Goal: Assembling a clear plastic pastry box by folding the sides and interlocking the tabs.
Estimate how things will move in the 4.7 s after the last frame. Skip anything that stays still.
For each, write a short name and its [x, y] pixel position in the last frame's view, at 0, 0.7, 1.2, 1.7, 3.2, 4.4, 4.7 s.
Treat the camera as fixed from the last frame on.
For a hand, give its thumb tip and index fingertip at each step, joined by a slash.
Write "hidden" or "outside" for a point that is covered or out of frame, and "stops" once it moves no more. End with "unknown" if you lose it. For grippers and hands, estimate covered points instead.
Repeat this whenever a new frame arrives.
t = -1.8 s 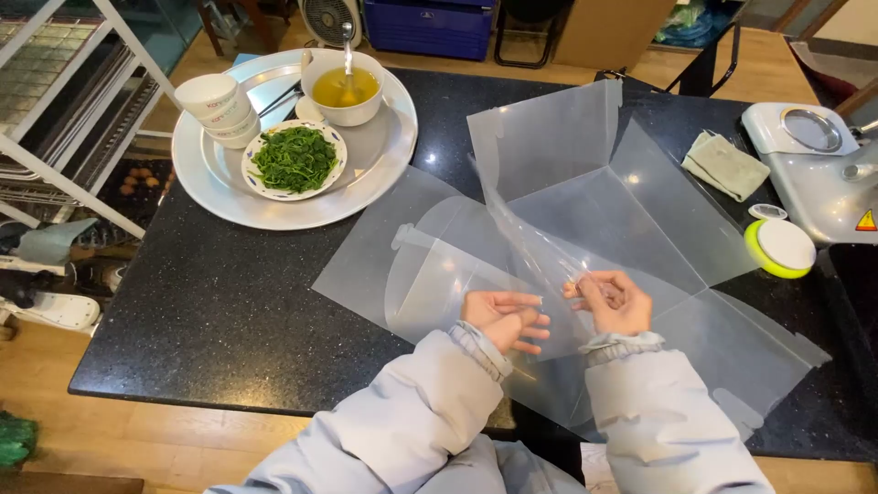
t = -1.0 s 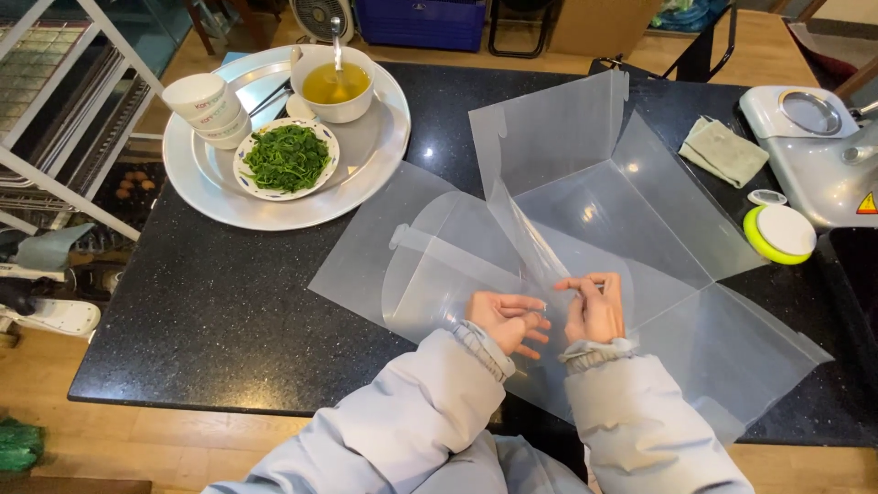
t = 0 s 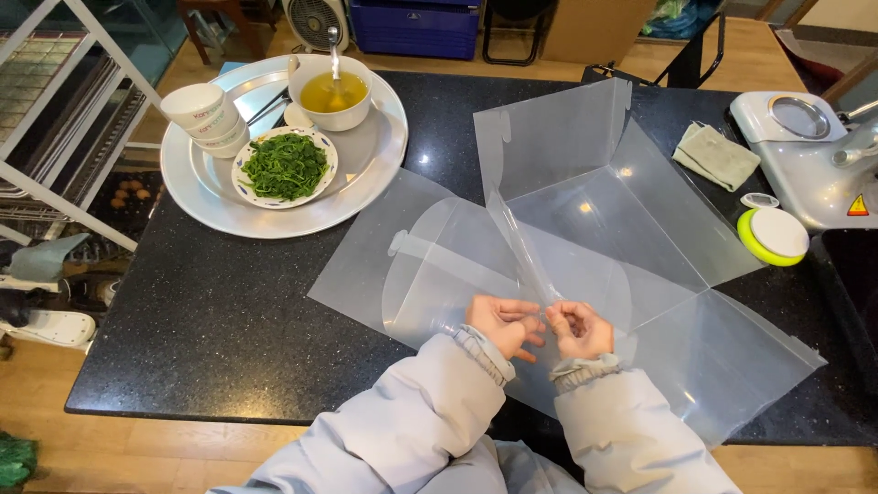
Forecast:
clear plastic pastry box sheet: [601, 270] [600, 262] [611, 259] [626, 258] [611, 256] [615, 266] [620, 267]
left hand: [533, 323]/[537, 309] [537, 328]/[540, 314] [533, 327]/[524, 290] [517, 270]/[517, 244] [494, 224]/[484, 232] [495, 239]/[502, 237] [494, 244]/[500, 242]
right hand: [549, 305]/[552, 309] [547, 282]/[551, 283] [545, 253]/[545, 255] [528, 253]/[533, 263] [513, 225]/[517, 247] [545, 223]/[540, 214] [549, 214]/[551, 219]

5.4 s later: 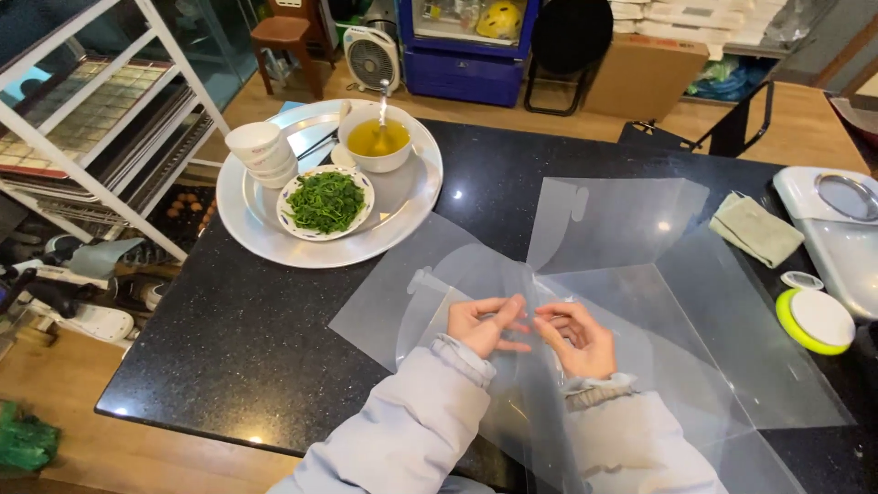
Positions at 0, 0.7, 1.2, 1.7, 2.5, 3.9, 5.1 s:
clear plastic pastry box sheet: [631, 343] [630, 344] [640, 346] [635, 326] [598, 319] [576, 300] [586, 301]
thin translucent protective film: hidden hidden hidden [580, 350] [623, 343] [614, 311] [581, 315]
left hand: [523, 300]/[523, 305] [531, 303]/[528, 305] [527, 306]/[526, 307] [488, 321]/[479, 269] [462, 314]/[466, 266] [507, 260]/[497, 241] [561, 229]/[571, 188]
right hand: [537, 324]/[543, 308] [544, 312]/[542, 316] [565, 306]/[568, 307] [565, 282]/[564, 283] [653, 273]/[639, 289] [655, 257]/[665, 225] [616, 298]/[630, 226]

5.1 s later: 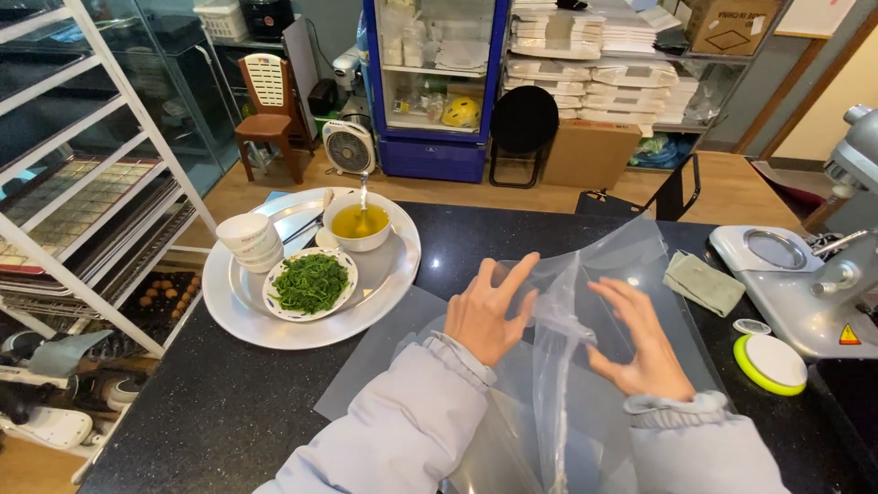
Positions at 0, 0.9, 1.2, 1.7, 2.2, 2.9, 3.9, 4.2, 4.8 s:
clear plastic pastry box sheet: [562, 357] [573, 375] [568, 372] [568, 372] [546, 326] [535, 310] [552, 295] [549, 278] [527, 265]
thin translucent protective film: [560, 370] [552, 396] [552, 393] [556, 386] [613, 352] [613, 352] [621, 320] [635, 283] [596, 315]
left hand: [532, 293]/[536, 258] [550, 308]/[558, 269] [547, 300]/[556, 261] [535, 297]/[542, 255] [479, 274]/[459, 233] [456, 272]/[429, 248] [598, 169]/[565, 172] [654, 135]/[637, 123] [614, 52]/[579, 73]
right hand: [589, 352]/[591, 287] [556, 321]/[553, 308] [564, 320]/[566, 324] [582, 297]/[605, 276] [705, 278]/[685, 289] [713, 299]/[674, 305] [624, 231]/[628, 219] [678, 175]/[661, 172] [651, 242]/[632, 252]

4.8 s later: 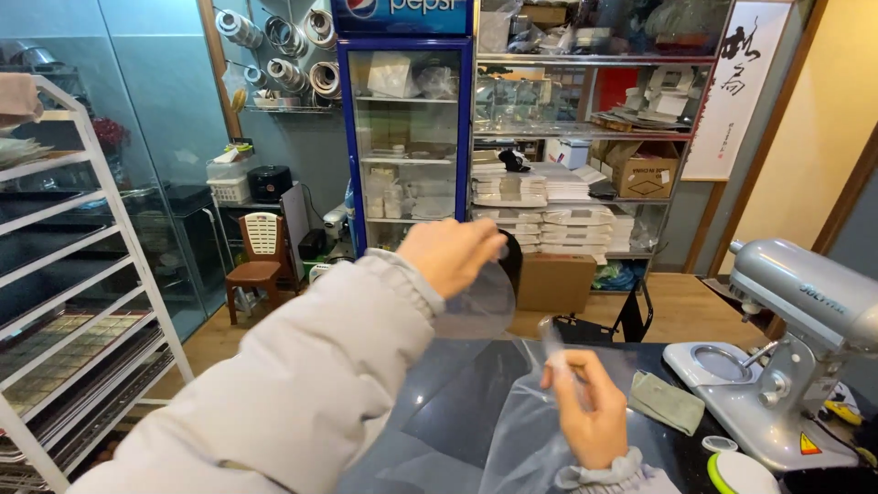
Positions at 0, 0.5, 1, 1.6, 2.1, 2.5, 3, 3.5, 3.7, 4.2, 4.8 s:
clear plastic pastry box sheet: [466, 391] [485, 390] [495, 351] [503, 363] [496, 364] [466, 360] [450, 359] [456, 354] [448, 363] [449, 334] [500, 316]
thin translucent protective film: [528, 432] [540, 429] [565, 374] [534, 376] [503, 377] [490, 346] [484, 345] [495, 372] [486, 380] [513, 370] [588, 348]
left hand: [502, 238]/[487, 247] [483, 249]/[466, 251] [455, 272]/[450, 263] [464, 308]/[447, 294] [463, 297]/[453, 318] [448, 257]/[464, 262] [457, 259]/[462, 235] [447, 240]/[449, 234] [488, 254]/[486, 247] [393, 219]/[400, 220] [379, 222]/[383, 223]
right hand: [559, 366]/[548, 374] [558, 351]/[577, 366] [574, 280]/[565, 297] [485, 295]/[497, 272] [490, 270]/[501, 285] [494, 236]/[487, 264] [502, 235]/[496, 250] [518, 235]/[510, 249] [518, 240]/[505, 262] [535, 296]/[581, 295] [674, 280]/[638, 311]

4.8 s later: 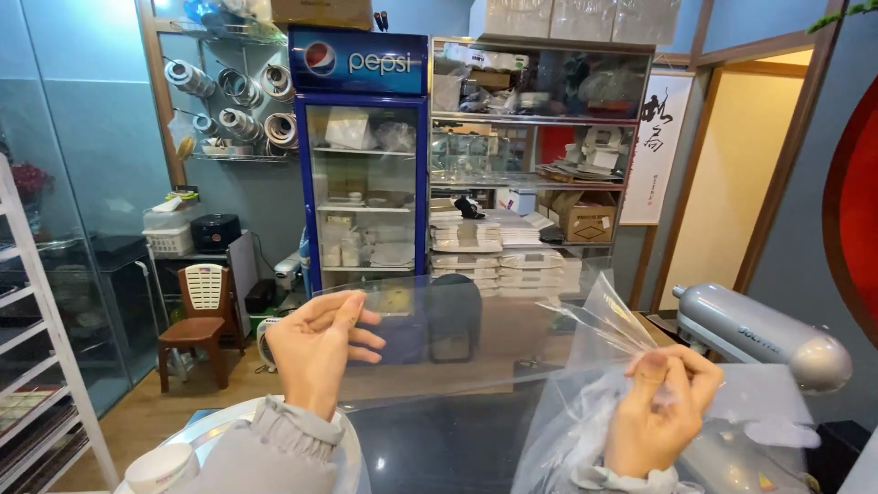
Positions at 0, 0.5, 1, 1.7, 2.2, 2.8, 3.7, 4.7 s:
clear plastic pastry box sheet: [494, 391] [522, 438] [487, 451] [483, 468] [481, 474] [489, 450] [501, 416] [471, 451]
thin translucent protective film: [583, 419] [564, 445] [539, 475] outside outside [527, 491] [584, 437] [543, 451]
left hand: [362, 294]/[365, 295] [482, 402]/[477, 335] [448, 329]/[455, 348] [473, 331]/[479, 366] [473, 338]/[475, 372] [431, 312]/[441, 342] [370, 347]/[381, 349] [416, 354]/[434, 331]
right hand: [659, 348]/[626, 377] [608, 314]/[577, 329] [483, 377]/[498, 338] [503, 353]/[474, 351] [510, 336]/[493, 346] [554, 415]/[588, 414] [555, 347]/[557, 313] [552, 353]/[551, 361]

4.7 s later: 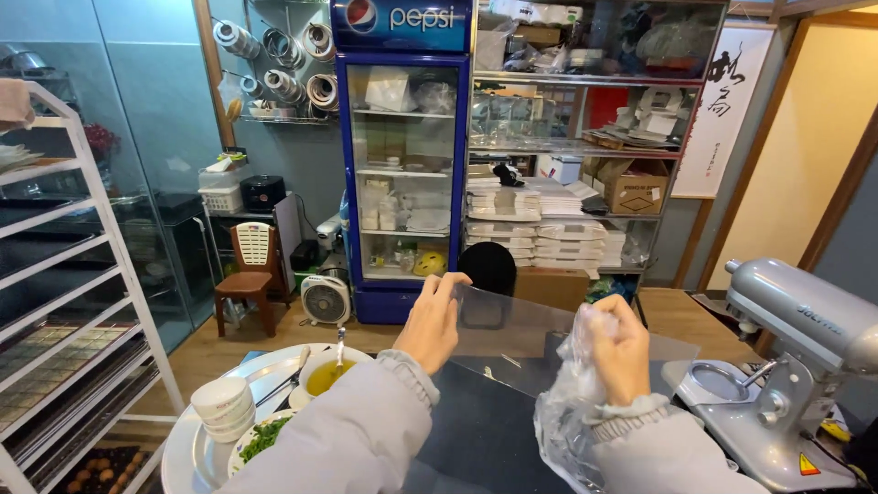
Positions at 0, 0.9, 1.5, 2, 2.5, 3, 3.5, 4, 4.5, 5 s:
clear plastic pastry box sheet: [501, 398] [498, 411] [507, 432] [540, 445] [557, 437] [545, 380] [520, 393] [473, 384] [497, 388] [469, 447]
thin translucent protective film: [572, 405] [583, 426] [591, 414] [595, 443] [598, 399] [602, 313] [562, 333] [548, 406] [636, 471] outside
left hand: [451, 305]/[469, 283] [444, 363]/[428, 314] [535, 346]/[521, 331] [575, 378]/[568, 348] [589, 301]/[579, 299] [568, 263]/[547, 253] [584, 258]/[519, 275] [562, 251]/[511, 268] [531, 227]/[467, 258] [520, 228]/[463, 265]
right hand: [588, 312]/[586, 319] [646, 358]/[608, 338] [650, 354]/[677, 398] [632, 425]/[623, 409] [648, 343]/[652, 366] [636, 252]/[603, 254] [596, 281]/[582, 284] [594, 378]/[551, 375] [621, 454]/[629, 427] outside

